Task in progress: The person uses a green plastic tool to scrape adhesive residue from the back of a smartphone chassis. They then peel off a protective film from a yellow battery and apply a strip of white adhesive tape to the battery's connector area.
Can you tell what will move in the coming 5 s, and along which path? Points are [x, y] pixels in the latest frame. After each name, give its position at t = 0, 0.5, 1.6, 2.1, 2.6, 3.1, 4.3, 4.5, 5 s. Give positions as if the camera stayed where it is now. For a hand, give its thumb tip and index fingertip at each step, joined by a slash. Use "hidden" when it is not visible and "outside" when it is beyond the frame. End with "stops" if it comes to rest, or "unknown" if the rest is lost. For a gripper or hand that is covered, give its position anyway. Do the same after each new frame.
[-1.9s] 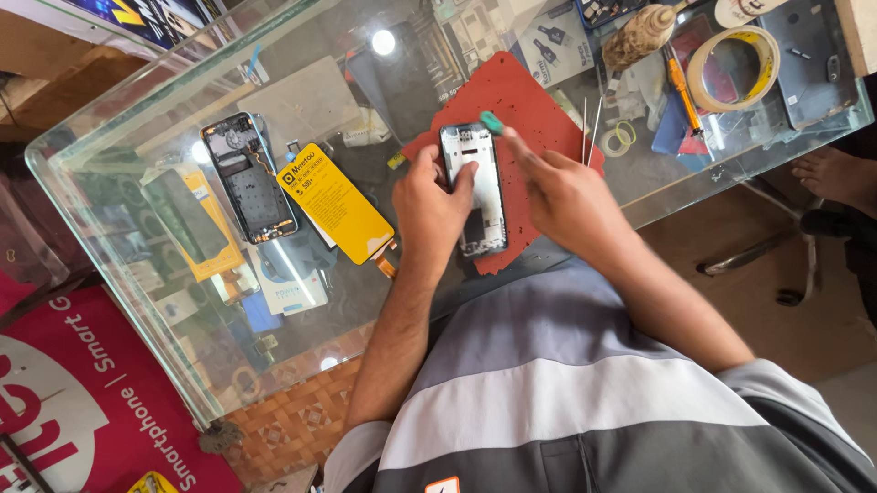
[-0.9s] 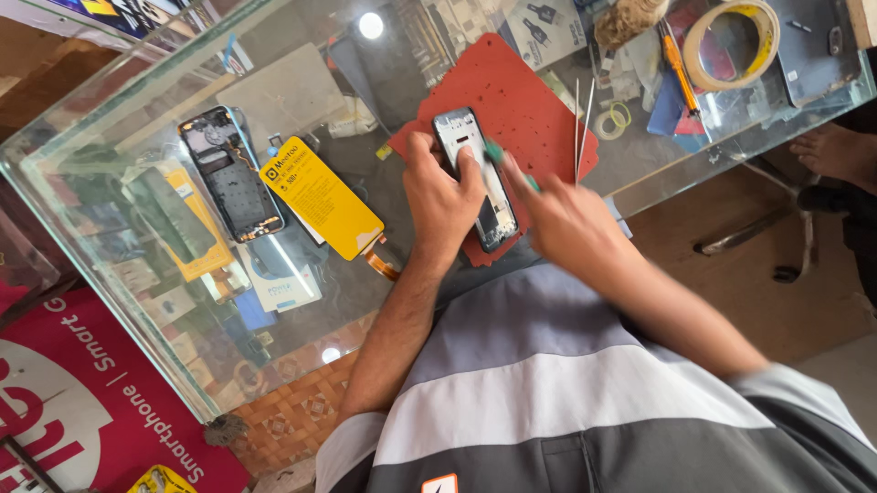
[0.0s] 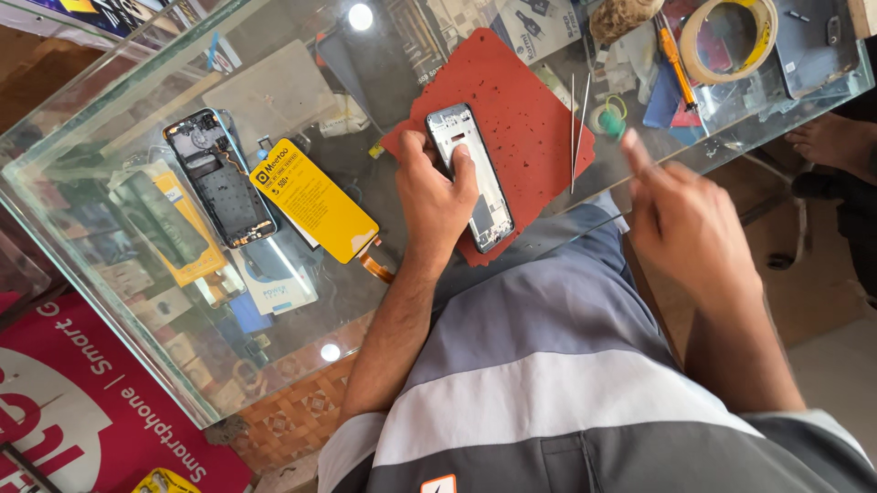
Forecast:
silver and black phone chassis: [471, 178] [466, 178] [465, 174] [465, 177] [464, 184] [492, 174] [457, 182] stops
green toothbrush: [641, 162] [548, 229] [534, 212] [563, 237] [588, 155] [591, 121] stops
metal tweezers: [578, 131] [578, 131] [578, 131] [578, 131] [578, 131] [578, 131] [506, 151] [506, 164] [505, 168]
left hand: [463, 148]/[439, 144] [455, 147]/[432, 145] [454, 141]/[430, 139] [455, 145]/[430, 145] [457, 160]/[432, 150] [504, 189]/[481, 192] [445, 147]/[423, 141] stops
right hand: [636, 198]/[621, 136] [561, 250]/[517, 197] [543, 237]/[506, 181] [588, 268]/[542, 221] [535, 195]/[536, 164] [506, 200]/[521, 191] [508, 158]/[481, 147] [515, 178]/[491, 166] [512, 186]/[485, 176]

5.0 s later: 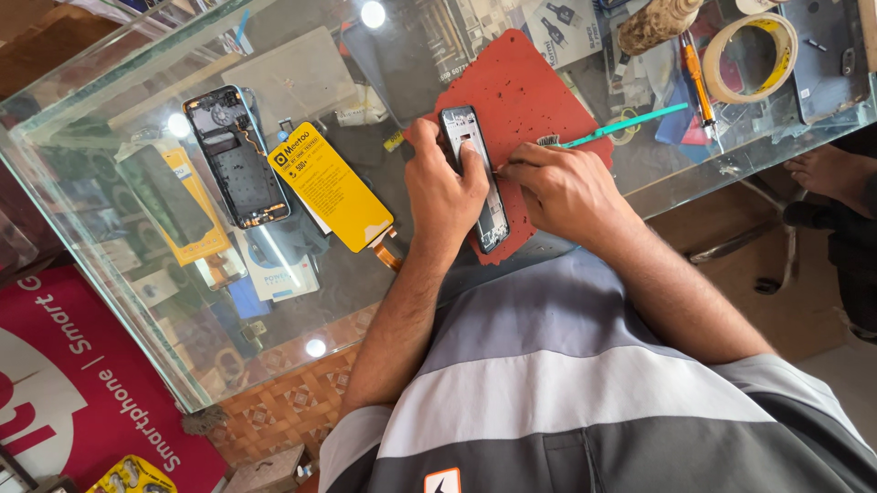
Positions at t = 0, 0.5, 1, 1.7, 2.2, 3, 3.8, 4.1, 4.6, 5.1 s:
green toothbrush: [612, 129] [612, 129] [612, 129] [612, 129] [612, 129] [538, 195] [555, 228] [521, 171] [557, 222] [574, 247]
metal tweezers: [529, 167] [532, 175] [525, 179] [527, 168] [631, 81] [643, 65] stops
right hand: [531, 186]/[504, 175] [535, 200]/[513, 184] [523, 194]/[505, 179] [523, 164]/[514, 145] [636, 115]/[618, 91] [563, 233]/[528, 182] [578, 263]/[537, 206] [542, 212]/[512, 151] [587, 260]/[537, 203] [601, 275]/[551, 226]

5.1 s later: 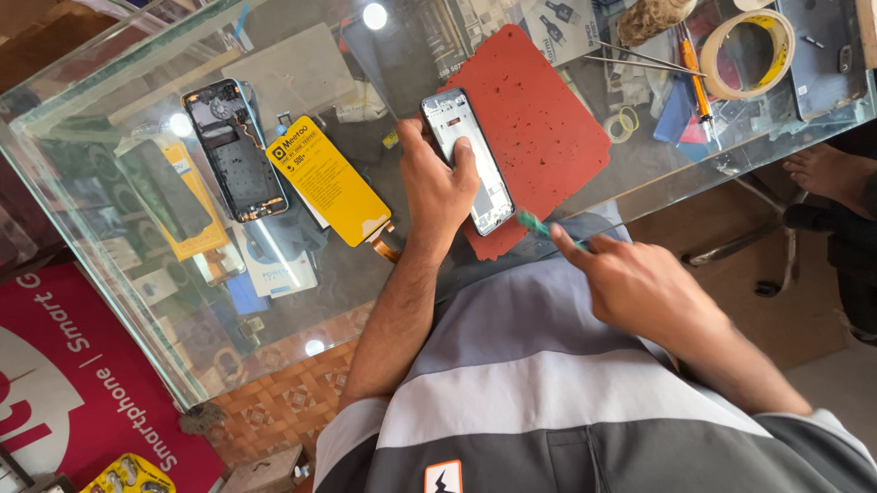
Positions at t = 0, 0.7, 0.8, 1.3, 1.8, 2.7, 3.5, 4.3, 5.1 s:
silver and black phone chassis: [469, 160] [468, 160] [469, 162] [469, 160] [459, 166] [402, 194] [406, 190] [452, 211] [491, 173]
green toothbrush: [573, 242] [568, 247] [571, 236] [597, 147] [594, 205] stops
left hand: [462, 141]/[436, 125] [464, 141]/[438, 127] [467, 143]/[441, 132] [469, 149]/[443, 133] [457, 165]/[423, 160] [398, 210]/[341, 210] [396, 204]/[339, 205] [459, 215]/[422, 192] [395, 280]/[409, 205]
right hand: [600, 269]/[550, 221] [590, 274]/[544, 230] [595, 268]/[557, 220] [596, 189]/[588, 133] [527, 190]/[536, 200] [554, 175]/[548, 167] [508, 260]/[509, 248] [514, 221]/[513, 232] [583, 159]/[574, 156]

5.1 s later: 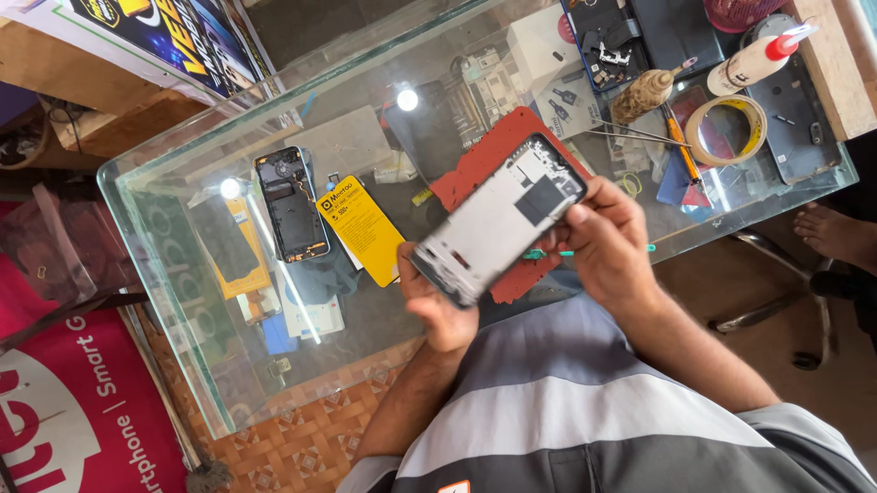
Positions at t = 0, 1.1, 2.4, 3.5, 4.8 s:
silver and black phone chassis: [499, 219] [512, 282] [484, 241] stops
metal tweezers: [639, 136] [639, 136] [639, 136] [502, 187] [506, 213]
left hand: [411, 308]/[428, 245] [507, 253]/[500, 220] [477, 200]/[472, 186] stops
right hand: [578, 210]/[571, 207] [540, 227]/[535, 226] [599, 161]/[598, 137] [510, 206]/[488, 179] [520, 225]/[508, 224]

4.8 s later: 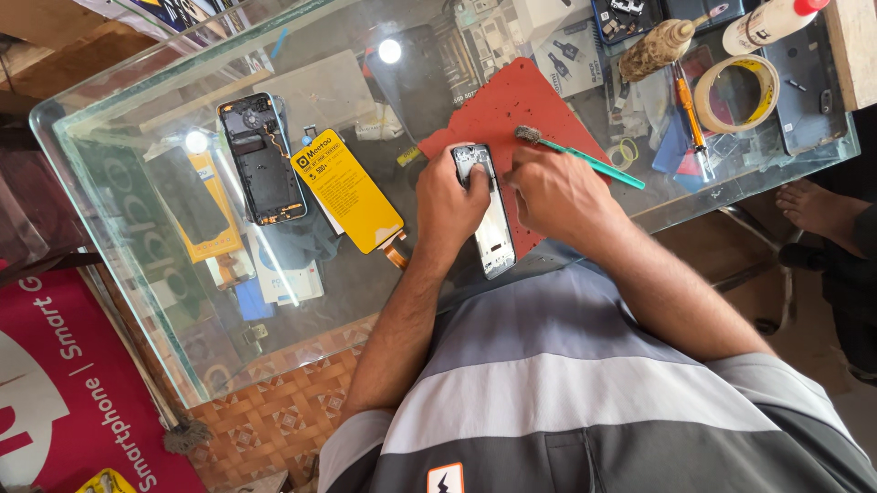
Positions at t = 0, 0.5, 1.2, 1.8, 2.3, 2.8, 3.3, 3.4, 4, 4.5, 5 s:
green toothbrush: [582, 157] [582, 157] [548, 156] [528, 172] [552, 225] [571, 280] [516, 176] [525, 168] [529, 170] [507, 170] [504, 175]
metal tweezers: [510, 178] [561, 204] [638, 103] stops
right hand: [524, 191]/[510, 189] [571, 229]/[555, 213] [551, 161]/[551, 142] [526, 191]/[506, 147] [554, 236]/[529, 196] [578, 294]/[545, 252] [519, 193]/[491, 154] [530, 188]/[506, 146] [534, 188]/[516, 138] [519, 191]/[487, 152] [512, 197]/[483, 153]

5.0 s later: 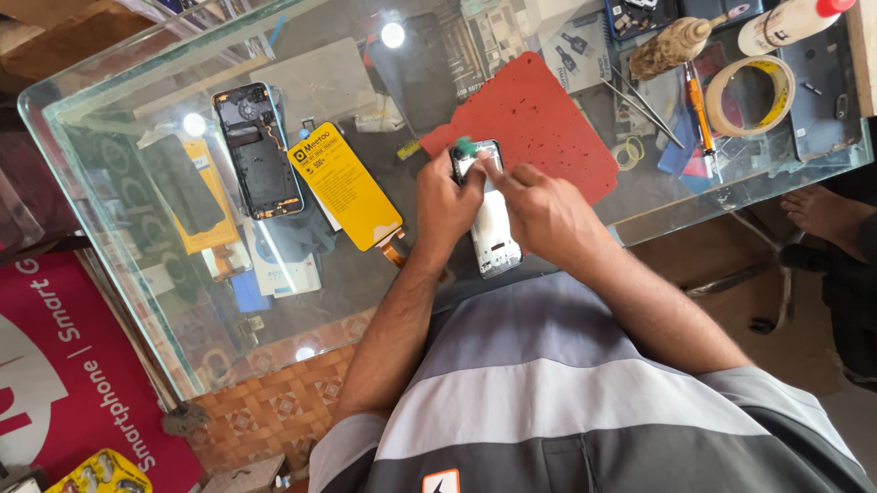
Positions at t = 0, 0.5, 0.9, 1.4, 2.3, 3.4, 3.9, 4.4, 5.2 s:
silver and black phone chassis: [486, 208] [485, 208] [487, 208] [485, 208] [377, 213] [477, 210] [504, 203] stops
green toothbrush: [504, 178] [513, 170] [532, 170] [563, 279] [642, 144] [613, 136] stops
left hand: [481, 158]/[474, 162] [478, 160]/[475, 162] [481, 163]/[477, 155] [479, 162]/[474, 153] [344, 174]/[340, 158] [473, 174]/[450, 141] [520, 196]/[511, 175] [541, 241]/[546, 242] [533, 233]/[536, 238]
right hand: [512, 201]/[483, 155] [518, 197]/[493, 149] [534, 185]/[518, 142] [573, 304]/[544, 264] [643, 156]/[647, 129] [548, 278]/[543, 270] [577, 230]/[573, 242] [566, 255]/[555, 261] [563, 253]/[553, 255]

